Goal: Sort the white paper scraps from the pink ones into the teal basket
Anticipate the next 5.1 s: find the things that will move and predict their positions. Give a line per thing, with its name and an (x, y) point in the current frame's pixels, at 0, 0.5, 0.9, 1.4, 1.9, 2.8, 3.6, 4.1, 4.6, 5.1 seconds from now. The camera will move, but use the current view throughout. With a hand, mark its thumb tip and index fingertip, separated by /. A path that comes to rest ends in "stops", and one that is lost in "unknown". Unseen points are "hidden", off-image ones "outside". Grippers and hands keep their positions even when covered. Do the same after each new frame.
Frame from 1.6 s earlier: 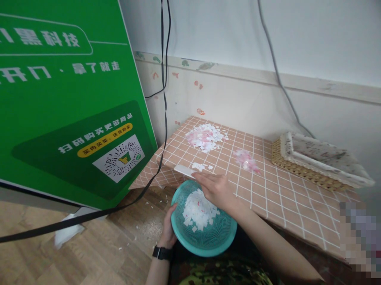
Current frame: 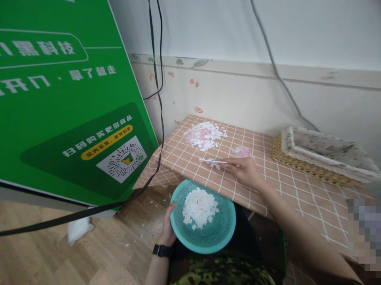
white plastic scraper card: (214, 162) (216, 161) (229, 164) (226, 170) (228, 180) (236, 172) (218, 163) (217, 145) stops
left hand: (177, 204)/(182, 204) (179, 204)/(183, 203) (180, 204)/(184, 203) (179, 206)/(183, 205) (178, 204)/(183, 202) (175, 204)/(181, 200) (169, 198)/(174, 196) (170, 198)/(175, 197) (171, 200)/(176, 201) (171, 201)/(176, 200)
right hand: (225, 164)/(219, 161) (229, 164)/(223, 160) (240, 167)/(235, 164) (242, 175)/(234, 171) (246, 188)/(237, 182) (247, 172)/(247, 161) (227, 162)/(224, 154) (224, 142)/(224, 135) (222, 143)/(220, 138) (225, 144)/(222, 139)

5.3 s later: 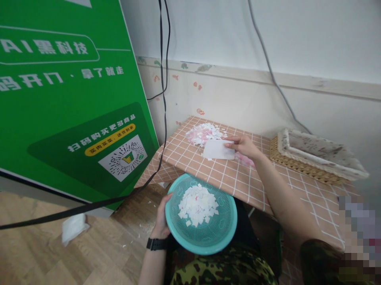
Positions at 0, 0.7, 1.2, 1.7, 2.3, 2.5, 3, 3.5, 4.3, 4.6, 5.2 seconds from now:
teal plastic basket: (201, 213) (201, 213) (199, 212) (196, 211) stops
white plastic scraper card: (219, 150) (217, 147) (226, 151) (227, 159) (222, 161) (222, 160) (217, 162) (227, 166) (227, 164) (221, 167) (227, 158)
left hand: (174, 196)/(179, 195) (174, 195)/(179, 195) (172, 195)/(177, 195) (170, 195)/(173, 194) (170, 195)/(173, 194) (170, 195)/(173, 195) (169, 195)/(173, 194) stops
right hand: (225, 144)/(223, 140) (223, 143)/(222, 139) (232, 148)/(231, 143) (235, 155)/(234, 150) (231, 156)/(229, 152) (229, 156)/(227, 151) (226, 157)/(223, 152) (237, 163)/(234, 157) (235, 161)/(234, 154) (230, 165)/(229, 158) (235, 157)/(236, 150)

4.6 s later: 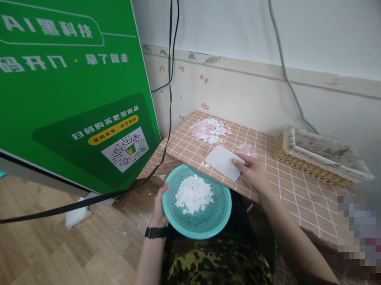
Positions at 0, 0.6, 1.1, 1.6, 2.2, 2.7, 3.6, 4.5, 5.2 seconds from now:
teal plastic basket: (196, 201) (197, 201) (196, 202) (197, 202) (198, 202) (199, 202) (198, 203) (210, 211) (215, 209)
white plastic scraper card: (225, 162) (232, 154) (225, 158) (223, 141) (224, 141) (222, 145) (215, 145) (222, 153) (231, 135)
left hand: (171, 186)/(174, 184) (170, 186)/(173, 185) (170, 186)/(174, 186) (173, 187)/(176, 187) (173, 187)/(176, 186) (173, 187)/(177, 186) (173, 187)/(176, 187) (185, 191)/(189, 191) (191, 191)/(196, 192)
right hand: (234, 160)/(233, 154) (240, 153)/(241, 146) (233, 155)/(231, 152) (231, 139)/(232, 135) (230, 139)/(230, 135) (230, 141)/(229, 137) (222, 140)/(220, 137) (227, 167)/(222, 158) (238, 134)/(235, 131)

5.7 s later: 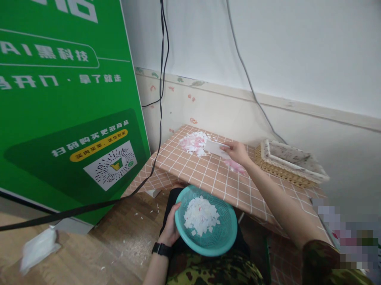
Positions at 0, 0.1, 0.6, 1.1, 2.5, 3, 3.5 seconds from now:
white plastic scraper card: (216, 149) (220, 151) (222, 152) (219, 154) (210, 146) (202, 143) (208, 146)
left hand: (181, 204)/(186, 204) (182, 204)/(186, 205) (182, 204)/(187, 205) (182, 204)/(186, 205) (181, 196)/(184, 195) (183, 192)/(189, 193) unknown
right hand: (223, 147)/(222, 146) (225, 147)/(223, 146) (227, 149)/(226, 147) (226, 152)/(224, 151) (215, 141)/(212, 143) (209, 142)/(205, 143) (214, 142)/(210, 143)

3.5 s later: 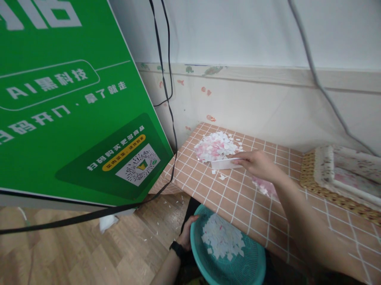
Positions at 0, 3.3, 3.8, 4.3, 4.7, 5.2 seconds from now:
teal plastic basket: hidden (216, 249) (206, 246) stops
white plastic scraper card: (227, 164) (244, 179) (234, 180) (233, 183) (232, 184) (232, 186)
small bunch of white paper scraps: (220, 175) (220, 175) (220, 175) (213, 180) (212, 183) (211, 187)
right hand: (235, 160)/(229, 159) (257, 186)/(254, 180) (248, 188)/(243, 182) (246, 192)/(242, 186) (242, 190)/(237, 184) (244, 195)/(239, 189)

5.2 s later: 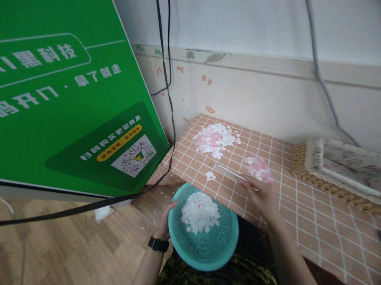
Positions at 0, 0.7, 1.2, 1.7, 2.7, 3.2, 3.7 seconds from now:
teal plastic basket: (203, 226) (205, 228) (222, 240) hidden (221, 235) (219, 232) (218, 229)
white plastic scraper card: (231, 174) (228, 179) (229, 172) (205, 191) (220, 164) (230, 162) (212, 167)
left hand: (176, 203)/(180, 206) (179, 202)/(183, 205) (193, 208)/(198, 214) unknown
right hand: (242, 182)/(237, 177) (239, 189)/(234, 183) (240, 181)/(235, 175) (222, 197)/(214, 191) (230, 173)/(225, 168) (241, 165)/(239, 162) (223, 181)/(217, 171)

